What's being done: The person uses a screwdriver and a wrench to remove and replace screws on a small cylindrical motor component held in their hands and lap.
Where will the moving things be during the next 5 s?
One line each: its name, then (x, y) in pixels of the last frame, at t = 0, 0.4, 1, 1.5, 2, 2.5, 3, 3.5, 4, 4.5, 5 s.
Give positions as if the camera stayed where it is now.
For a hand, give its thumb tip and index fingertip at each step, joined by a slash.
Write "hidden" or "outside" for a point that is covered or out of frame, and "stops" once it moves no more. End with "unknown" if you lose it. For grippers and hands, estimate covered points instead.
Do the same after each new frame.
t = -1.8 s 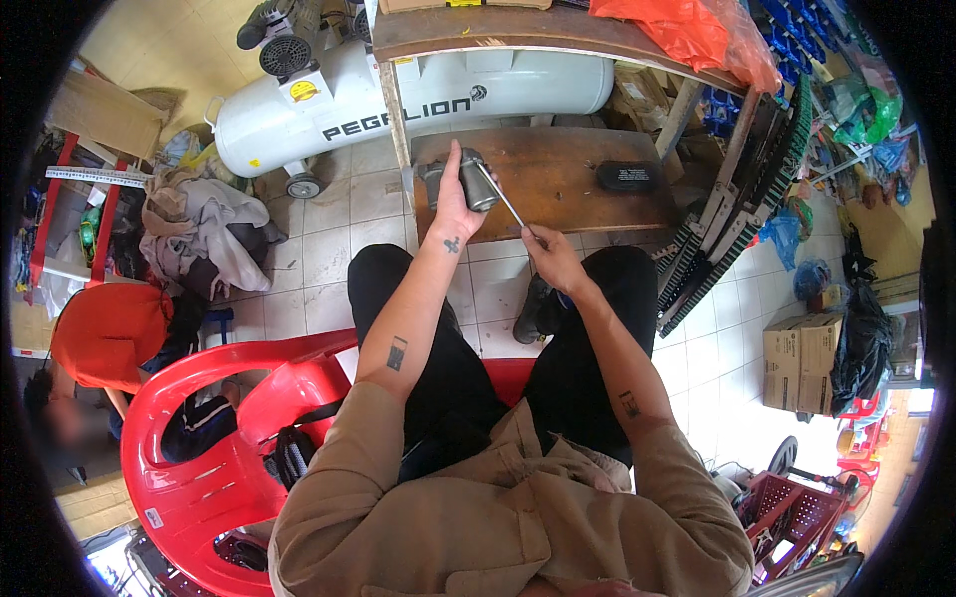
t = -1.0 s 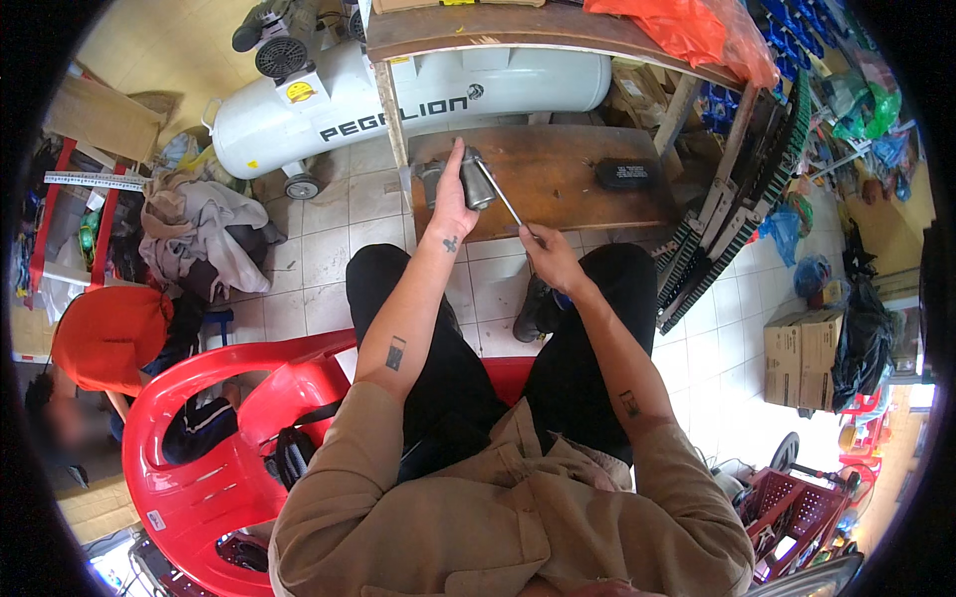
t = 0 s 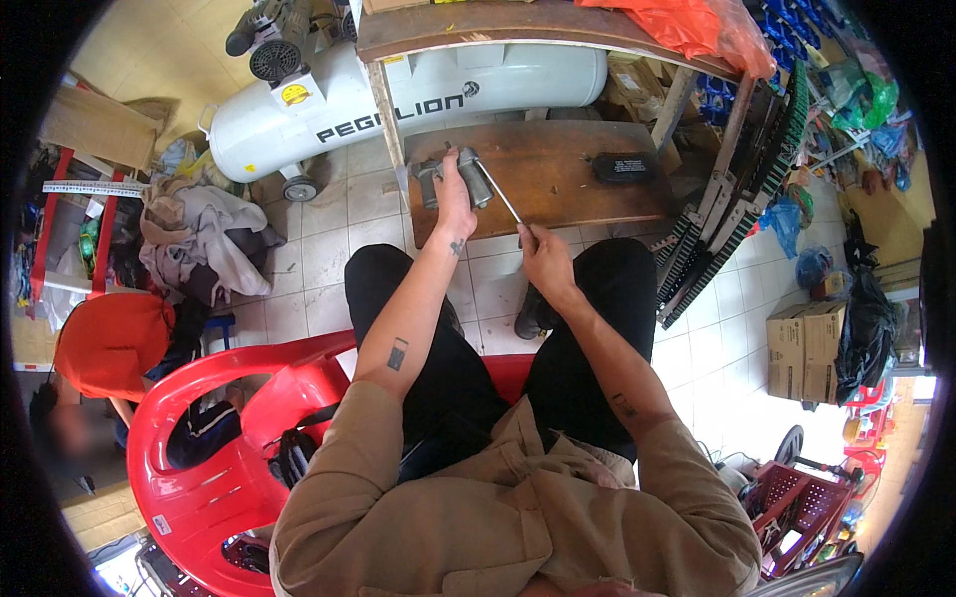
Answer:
grey cylindrical metal motor: (474, 178) (478, 180) (480, 183) (490, 192) (488, 191) (491, 193) (492, 194) (487, 193) (491, 198) stops
long screwdriver with blue handle: (523, 227) (523, 230) (518, 241) (527, 247) (528, 250) (528, 249) (531, 253) (534, 252) (529, 257) (536, 267) (542, 257)
left hand: (449, 150)/(462, 157) (453, 151)/(463, 155) (462, 152)/(472, 158) (475, 158)/(491, 170) (471, 160)/(489, 171) (475, 161)/(494, 173) (478, 163)/(496, 176) (470, 163)/(489, 174) (474, 168)/(494, 178) stops
right hand: (521, 229)/(528, 243) (515, 233)/(527, 238) (510, 233)/(504, 251) (508, 227)/(512, 256) (523, 228)/(506, 251) (509, 244)/(529, 252) (524, 222)/(517, 246) (520, 235)/(524, 248) (523, 231)/(516, 256) (530, 260)/(520, 265) (509, 246)/(526, 255)

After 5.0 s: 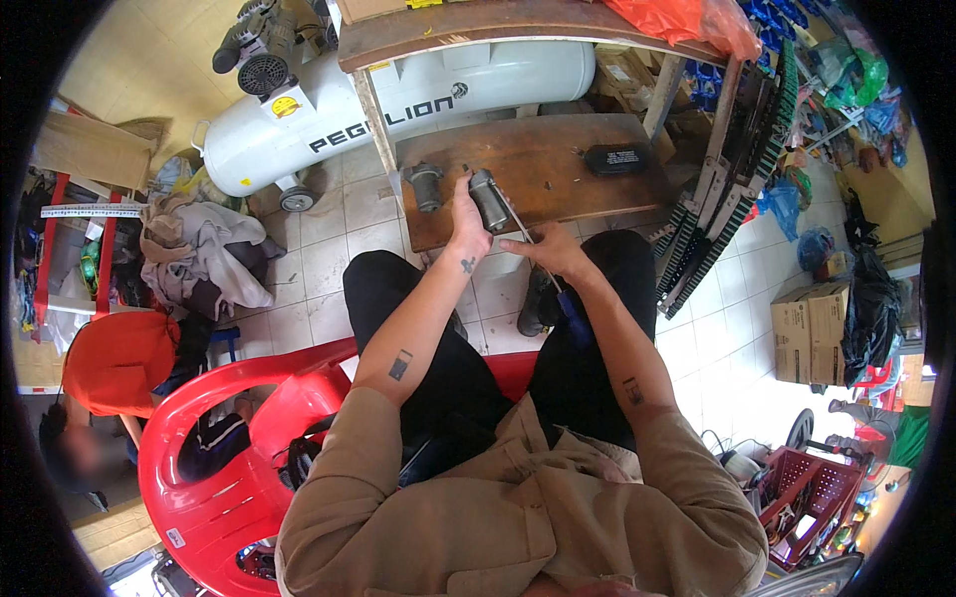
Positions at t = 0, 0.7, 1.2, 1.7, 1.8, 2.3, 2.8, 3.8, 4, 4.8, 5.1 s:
grey cylindrical metal motor: (488, 200) (487, 203) (485, 202) (478, 197) (480, 198) (486, 199) (481, 194) (476, 180) (474, 181) (492, 196) (510, 203)
long screwdriver with blue handle: (538, 254) (534, 263) (537, 256) (531, 256) (530, 256) (530, 259) (526, 256) (530, 244) (531, 243) (567, 226) (564, 229)
left hand: (469, 172)/(489, 183) (468, 175)/(488, 185) (464, 173)/(485, 183) (459, 171)/(479, 180) (459, 171)/(479, 179) (467, 169)/(486, 178) (463, 166)/(482, 174) (483, 167)/(478, 160) (485, 169)/(469, 159) (506, 185)/(499, 179) (526, 196)/(520, 189)
right hand: (504, 245)/(522, 253) (527, 257)/(518, 261) (508, 234)/(526, 260) (522, 225)/(513, 242) (521, 233)/(511, 242) (508, 246)/(520, 243) (519, 225)/(511, 245) (520, 217)/(515, 226) (520, 216)/(515, 226) (539, 199)/(541, 206) (538, 201)/(536, 208)

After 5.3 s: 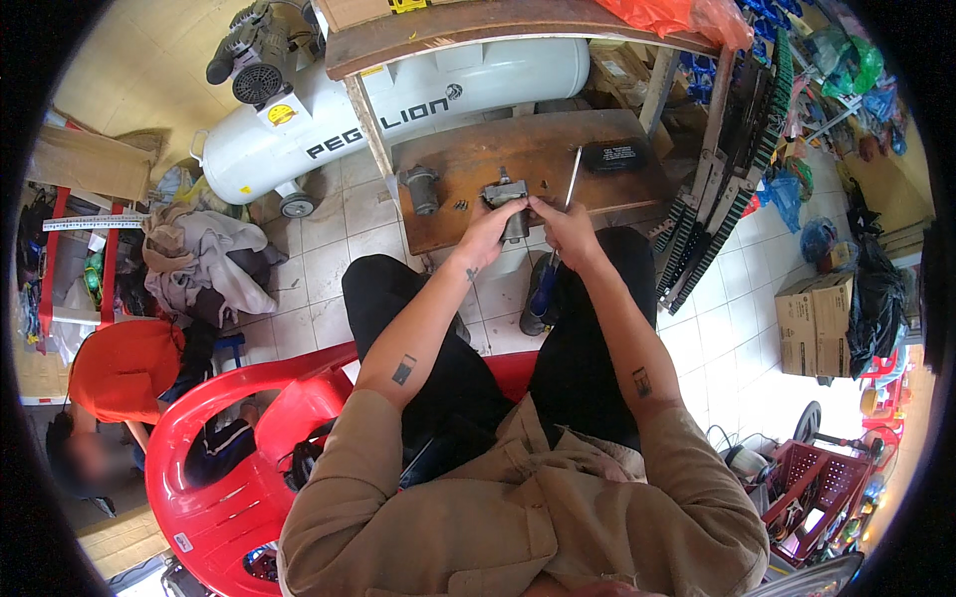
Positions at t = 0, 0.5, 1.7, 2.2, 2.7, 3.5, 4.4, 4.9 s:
grey cylindrical metal motor: (508, 204) (514, 208) (475, 190) stops
long screwdriver with blue handle: (563, 227) (565, 228) (554, 205) (576, 189) (556, 239) (516, 238) stops
left hand: (523, 199)/(516, 188) (523, 204)/(515, 194) (452, 170)/(480, 168) (443, 166)/(471, 157) (472, 159)/(476, 164) (466, 159)/(476, 175) (464, 157)/(478, 174) (443, 160)/(470, 163)
right hand: (535, 200)/(535, 209) (537, 202)/(540, 213) (529, 185)/(547, 191) (580, 161)/(571, 166) (572, 197)/(543, 203) (508, 230)/(502, 243) stops

